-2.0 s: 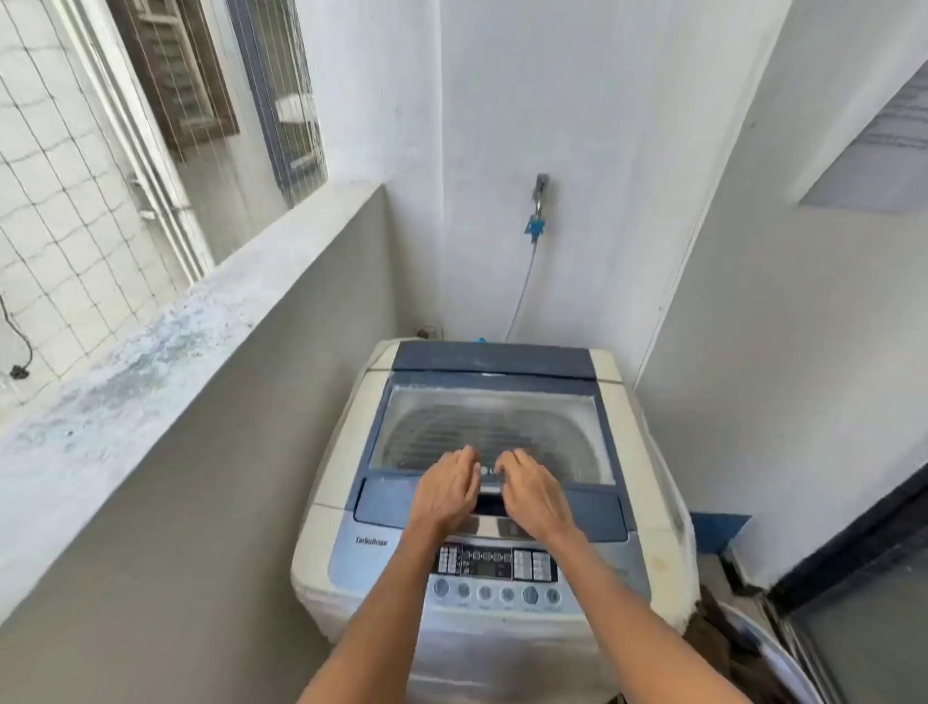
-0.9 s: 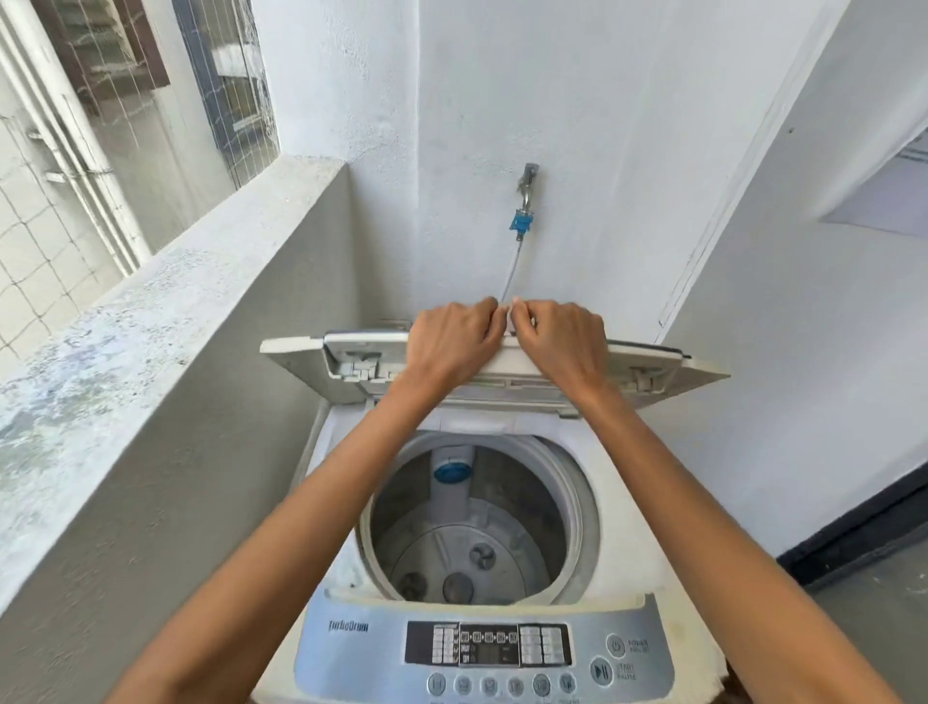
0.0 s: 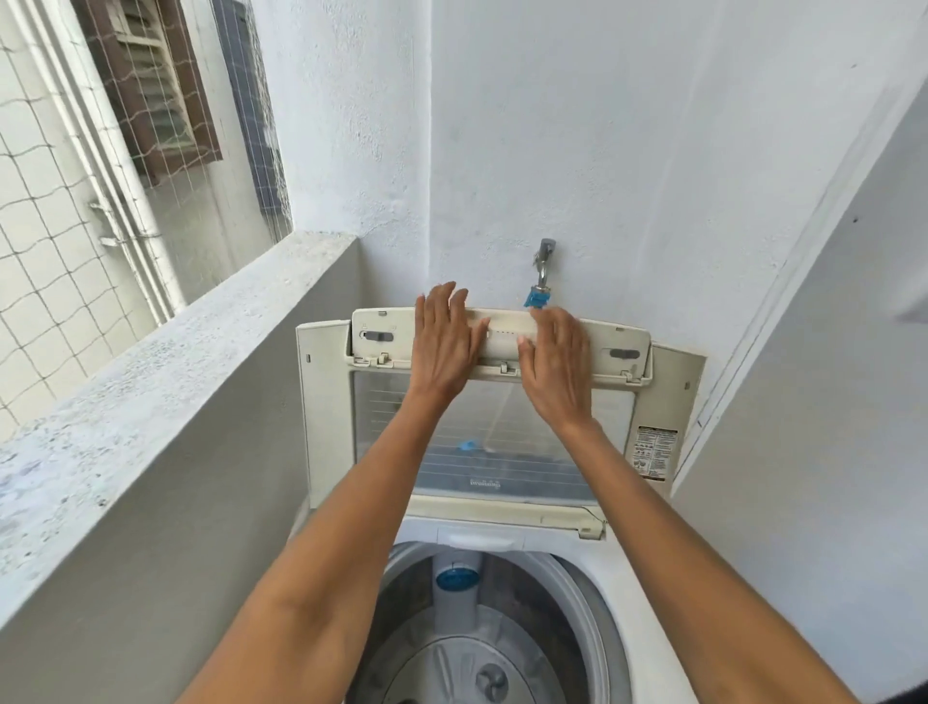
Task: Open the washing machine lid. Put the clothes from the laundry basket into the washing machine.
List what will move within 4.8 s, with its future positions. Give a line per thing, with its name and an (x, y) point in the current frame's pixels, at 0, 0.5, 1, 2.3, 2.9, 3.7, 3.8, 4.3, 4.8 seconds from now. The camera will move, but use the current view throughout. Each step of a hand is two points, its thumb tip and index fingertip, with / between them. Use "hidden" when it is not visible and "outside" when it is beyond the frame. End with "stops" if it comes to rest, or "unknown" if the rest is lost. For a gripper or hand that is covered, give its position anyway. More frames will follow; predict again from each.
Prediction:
washing machine lid: (490, 428) (485, 420) (478, 407) stops
left hand: (480, 317)/(462, 303) (506, 402)/(477, 350) outside outside outside outside outside outside outside
right hand: (528, 340)/(534, 320) (531, 381)/(549, 346) outside outside outside outside outside outside outside

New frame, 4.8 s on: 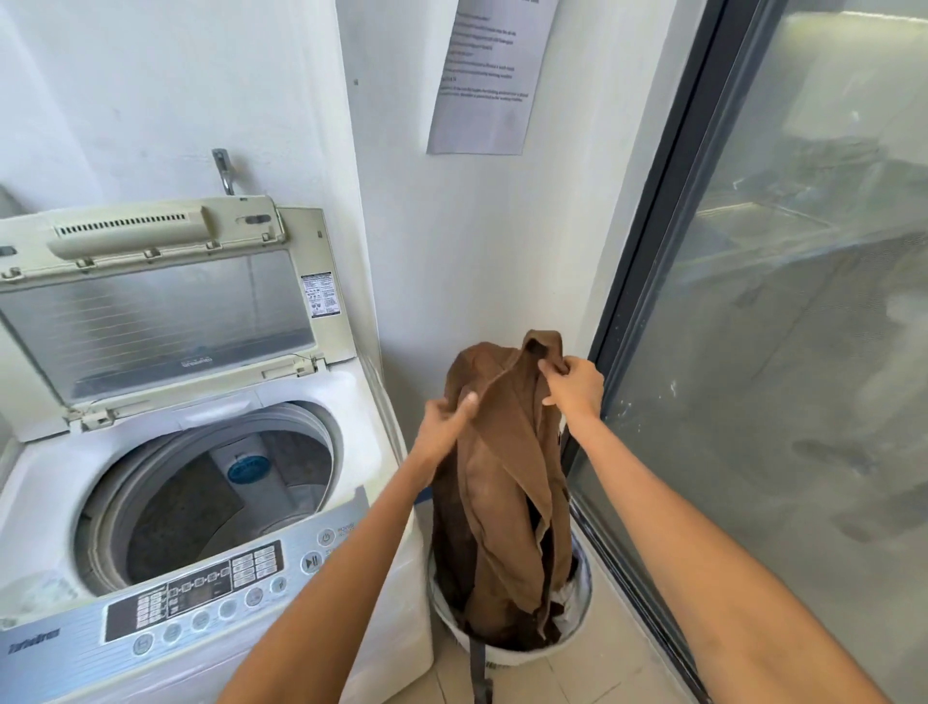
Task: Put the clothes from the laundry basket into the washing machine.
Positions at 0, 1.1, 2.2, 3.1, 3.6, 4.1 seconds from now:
brown jacket: (502, 486) (510, 470) (559, 399) (537, 365) (502, 281) (478, 326)
left hand: (472, 393)/(457, 402) (481, 319)/(492, 325) (515, 303)/(512, 306) (438, 201)/(438, 210) (400, 20)/(408, 29) (424, 36)/(429, 51)
right hand: (541, 359)/(544, 377) (501, 337)/(504, 313) (580, 186)/(578, 183) (634, 183)/(635, 194) (617, 56)/(604, 64) (440, 160)/(474, 128)

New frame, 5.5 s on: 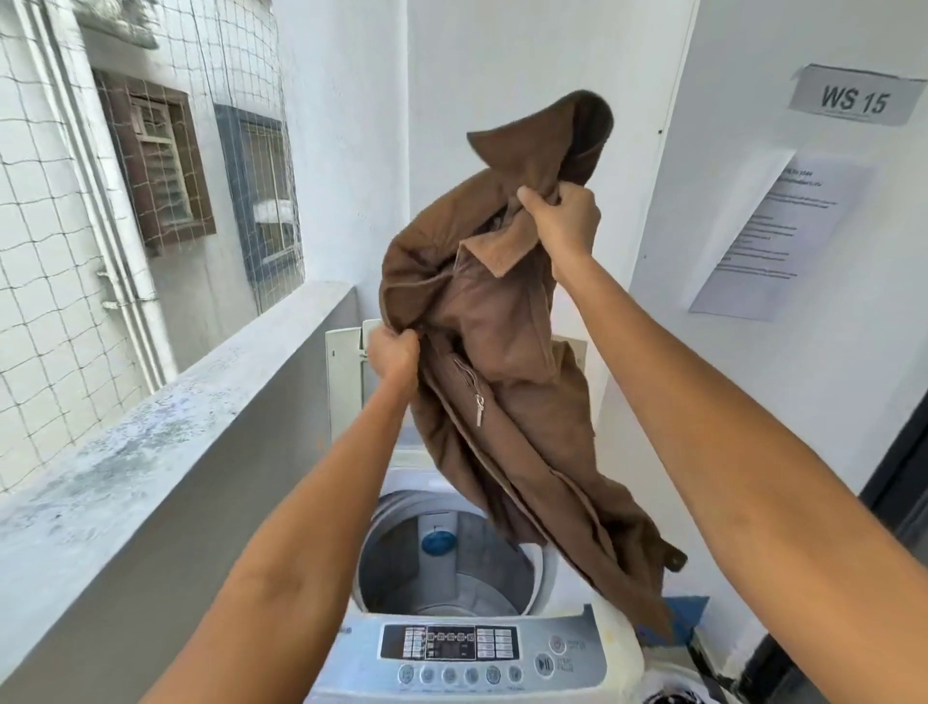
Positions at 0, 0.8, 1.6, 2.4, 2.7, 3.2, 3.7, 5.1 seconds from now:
brown jacket: (508, 363) (465, 458) (443, 578) (408, 561) stops
cream and brown patterned sheet: outside outside outside outside outside outside outside (753, 670)
left hand: (417, 337)/(415, 336) (463, 443)/(444, 437) (420, 522)/(405, 539) (604, 550)/(616, 564) (733, 641)/(737, 638) outside outside (737, 508)/(751, 508)
right hand: (521, 188)/(534, 212) (464, 316)/(478, 324) (432, 547)/(421, 543) (614, 557)/(603, 550) (740, 627)/(731, 626) outside outside (731, 608)/(741, 612)

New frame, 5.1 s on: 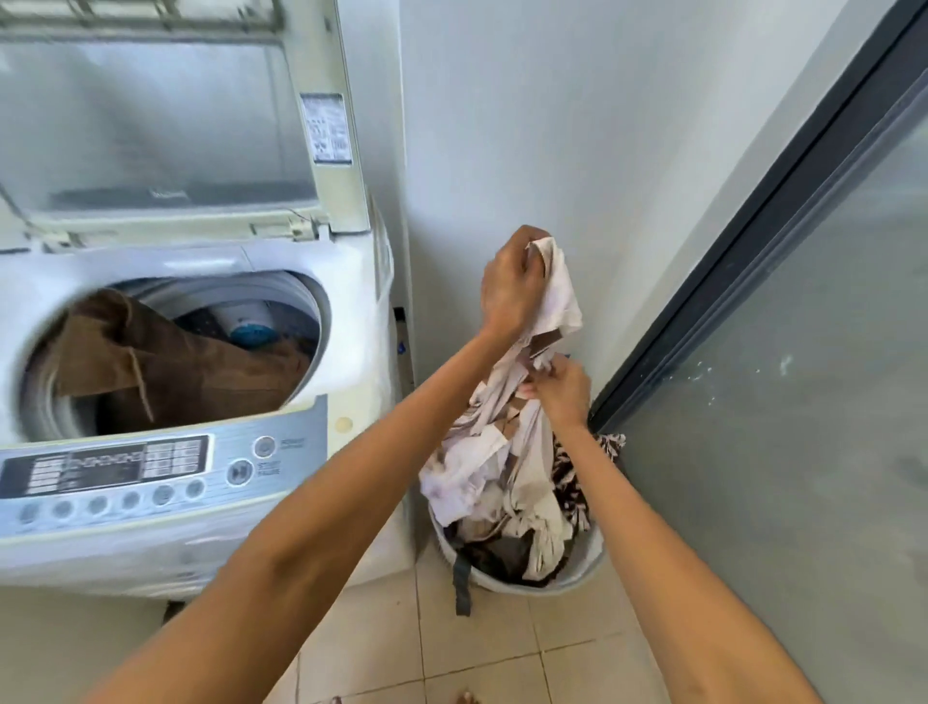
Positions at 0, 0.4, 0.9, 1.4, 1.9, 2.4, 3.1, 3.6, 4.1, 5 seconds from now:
cream and brown patterned sheet: (505, 443) (556, 426) (584, 373) (580, 347) (511, 347) (535, 266) (609, 210) (532, 379) (488, 332) (524, 347)
left hand: (530, 256)/(549, 255) (509, 336)/(498, 323) (598, 413)/(523, 370) (534, 302)/(514, 300) (526, 27)/(531, 20) outside (546, 101)/(489, 90) (528, 44)/(518, 43) outside (528, 113)/(499, 98)
right hand: (527, 374)/(530, 379) (643, 214)/(620, 219) (714, 99)/(680, 106) outside/(910, 35) (704, 239)/(711, 222) outside outside (641, 247)/(669, 271) (563, 279)/(596, 208) outside

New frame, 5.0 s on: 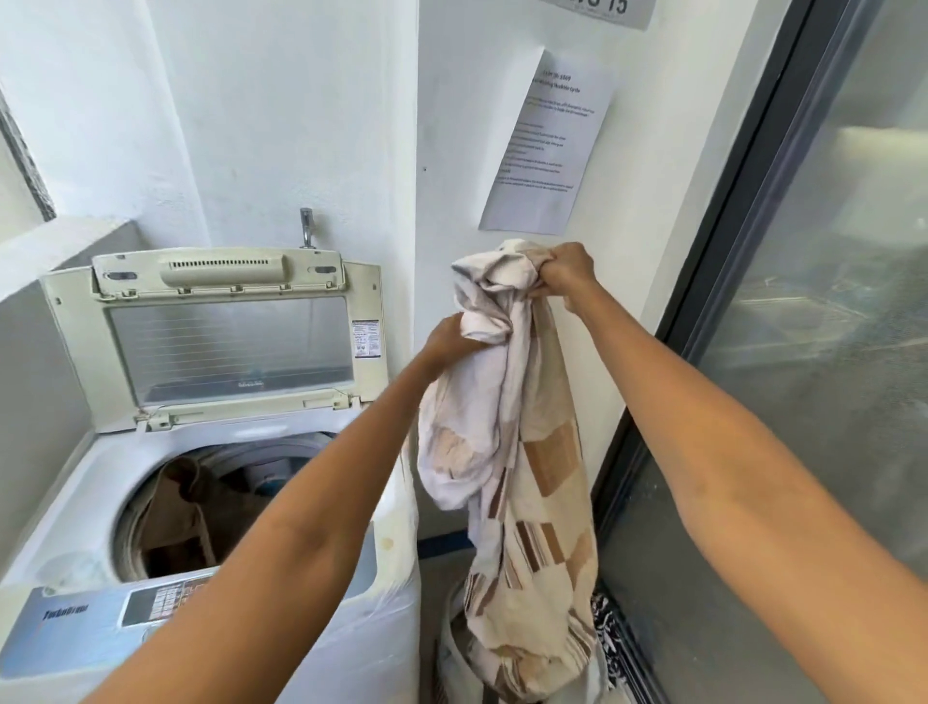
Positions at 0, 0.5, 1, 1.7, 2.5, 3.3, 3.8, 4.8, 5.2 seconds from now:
cream and brown patterned sheet: (515, 464) (512, 447) (483, 367) (382, 367) (282, 434) (284, 412) (283, 397) (240, 472) (239, 444)
left hand: (501, 345)/(483, 333) (534, 274)/(508, 272) (471, 129)/(449, 124) (324, 250)/(324, 238) (236, 455)/(207, 444) (241, 274)/(252, 268) (178, 324)/(176, 328) (195, 378)/(190, 365) (135, 340)/(131, 332)
right hand: (531, 274)/(531, 275) (561, 307)/(563, 275) (522, 397)/(528, 396) (412, 120)/(402, 122) (266, 285)/(259, 300) (318, 396)/(336, 352) (339, 316)/(347, 320) (202, 389)/(221, 352) (345, 501)/(359, 476)

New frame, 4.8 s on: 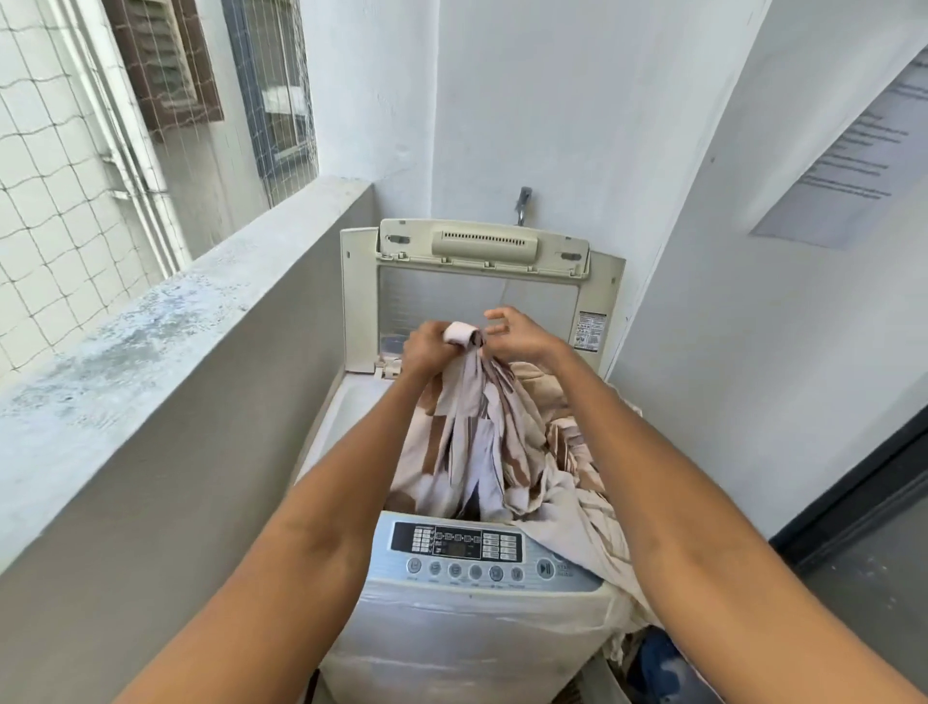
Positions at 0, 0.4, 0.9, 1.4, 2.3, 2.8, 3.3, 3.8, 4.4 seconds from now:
cream and brown patterned sheet: (493, 443) (487, 414) (488, 420) (491, 405) (492, 377) (474, 429) (501, 465) (492, 467) (457, 475)
left hand: (467, 347)/(459, 333) (430, 304)/(425, 296) (441, 348)/(434, 346) (442, 347)/(448, 327) (456, 249)/(453, 245) (438, 366)/(436, 360) (516, 414)/(505, 394) (517, 403)/(512, 389) (433, 405)/(442, 420)
right hand: (479, 360)/(489, 326) (565, 492)/(574, 469) (523, 308)/(520, 305) (500, 264)/(500, 263) (549, 308)/(552, 317) (521, 349)/(514, 351) (564, 427)/(571, 403) (551, 401)/(552, 401) (459, 431)/(455, 426)

